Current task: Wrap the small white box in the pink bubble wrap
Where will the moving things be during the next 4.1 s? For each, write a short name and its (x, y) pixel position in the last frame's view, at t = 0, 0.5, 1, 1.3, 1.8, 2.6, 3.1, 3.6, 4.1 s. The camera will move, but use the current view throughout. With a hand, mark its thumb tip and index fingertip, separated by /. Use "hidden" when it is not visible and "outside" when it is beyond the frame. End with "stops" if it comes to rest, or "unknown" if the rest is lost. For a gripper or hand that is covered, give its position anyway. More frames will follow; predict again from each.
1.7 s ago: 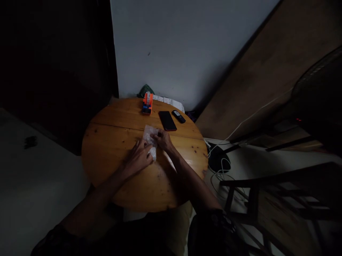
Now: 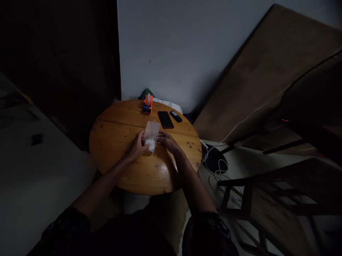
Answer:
pink bubble wrap sheet: (151, 137) (151, 136) (150, 138) (152, 137) (152, 141) stops
left hand: (148, 144)/(144, 131) (148, 145)/(147, 135) (149, 146)/(151, 139) (149, 146)/(150, 140) (150, 145)/(148, 132) (145, 148)/(149, 141) (151, 149)/(153, 141) (152, 142)/(151, 136) (152, 142)/(151, 134)
right hand: (155, 138)/(155, 134) (154, 135)/(156, 132) (150, 136)/(152, 131) (151, 134)/(153, 134) (154, 142)/(152, 141) (153, 149)/(150, 144) (153, 141)/(151, 144) (153, 141)/(150, 141) (153, 135)/(152, 136)

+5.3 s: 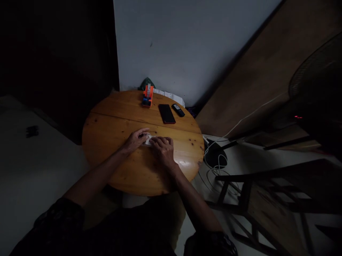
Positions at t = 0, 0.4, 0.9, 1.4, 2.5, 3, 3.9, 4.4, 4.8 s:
left hand: (150, 137)/(150, 130) (149, 136)/(150, 131) (148, 135)/(149, 130) (145, 133)/(144, 125) (149, 139)/(149, 134) (149, 139)/(150, 134) (148, 139)/(151, 137) stops
right hand: (151, 145)/(147, 141) (149, 147)/(148, 141) (149, 149)/(146, 139) (161, 156)/(158, 147) (152, 125)/(153, 129) (155, 137)/(150, 136) (153, 143)/(150, 140) (153, 144)/(151, 138) (156, 143)/(155, 136)

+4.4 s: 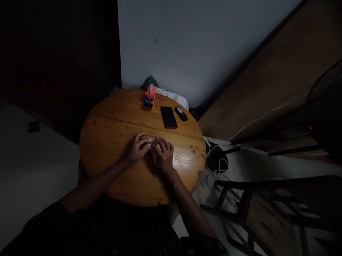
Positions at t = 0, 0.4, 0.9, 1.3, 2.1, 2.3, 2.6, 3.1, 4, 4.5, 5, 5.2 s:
right hand: (152, 150)/(150, 144) (155, 151)/(154, 142) (151, 150)/(151, 145) (152, 151)/(152, 141) (154, 130)/(157, 139) (155, 130)/(156, 134) (154, 134)/(154, 138) (151, 142)/(152, 142) (153, 145)/(149, 146) (154, 146)/(150, 149) (163, 138)/(160, 141) (167, 137)/(165, 138)

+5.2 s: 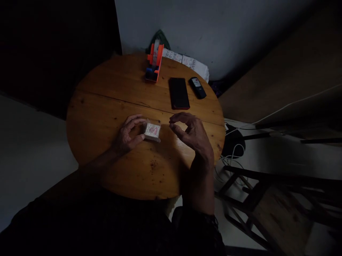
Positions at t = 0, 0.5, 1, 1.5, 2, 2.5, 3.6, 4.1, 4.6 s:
small white box: (153, 131) (152, 131) (153, 131) (152, 132) (141, 147) (142, 145) (149, 142) stops
pink bubble wrap sheet: (153, 132) (152, 131) (154, 129) (152, 130) (147, 140) (148, 133) (150, 126) (151, 128) (148, 128)
left hand: (144, 136)/(146, 122) (144, 134)/(144, 128) (145, 135)/(144, 131) (145, 133)/(145, 121) (142, 140)/(145, 125) (147, 134)/(146, 124) (145, 118)/(136, 102) (131, 128)/(129, 110) (143, 145)/(158, 128)
right hand: (172, 123)/(170, 124) (155, 133)/(153, 129) (162, 112)/(159, 112) (158, 131)/(161, 124) (152, 164)/(143, 155) (157, 123)/(158, 117) (171, 128)/(176, 118) (158, 142)/(158, 140) (154, 151)/(151, 132)

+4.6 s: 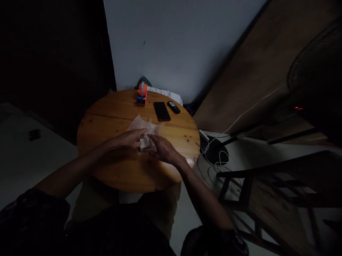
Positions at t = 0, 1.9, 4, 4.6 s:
small white box: (145, 144) (180, 135) (149, 131) (154, 135)
pink bubble wrap sheet: (143, 132) (144, 143) stops
left hand: (141, 145)/(150, 132) (152, 160)/(151, 138) (157, 156)/(157, 138) (143, 152)/(140, 130)
right hand: (150, 150)/(146, 136) (157, 140)/(152, 134) (148, 130)/(148, 131) (152, 134)/(153, 130)

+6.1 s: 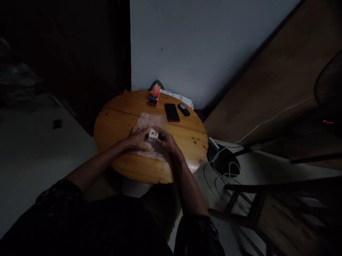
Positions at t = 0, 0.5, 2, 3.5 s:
left hand: (149, 149)/(150, 126) (142, 153)/(145, 152) (149, 134)/(153, 128) (139, 134)/(136, 131)
right hand: (154, 141)/(152, 130) (153, 140)/(154, 131) (161, 135)/(162, 137) (153, 137)/(149, 137)

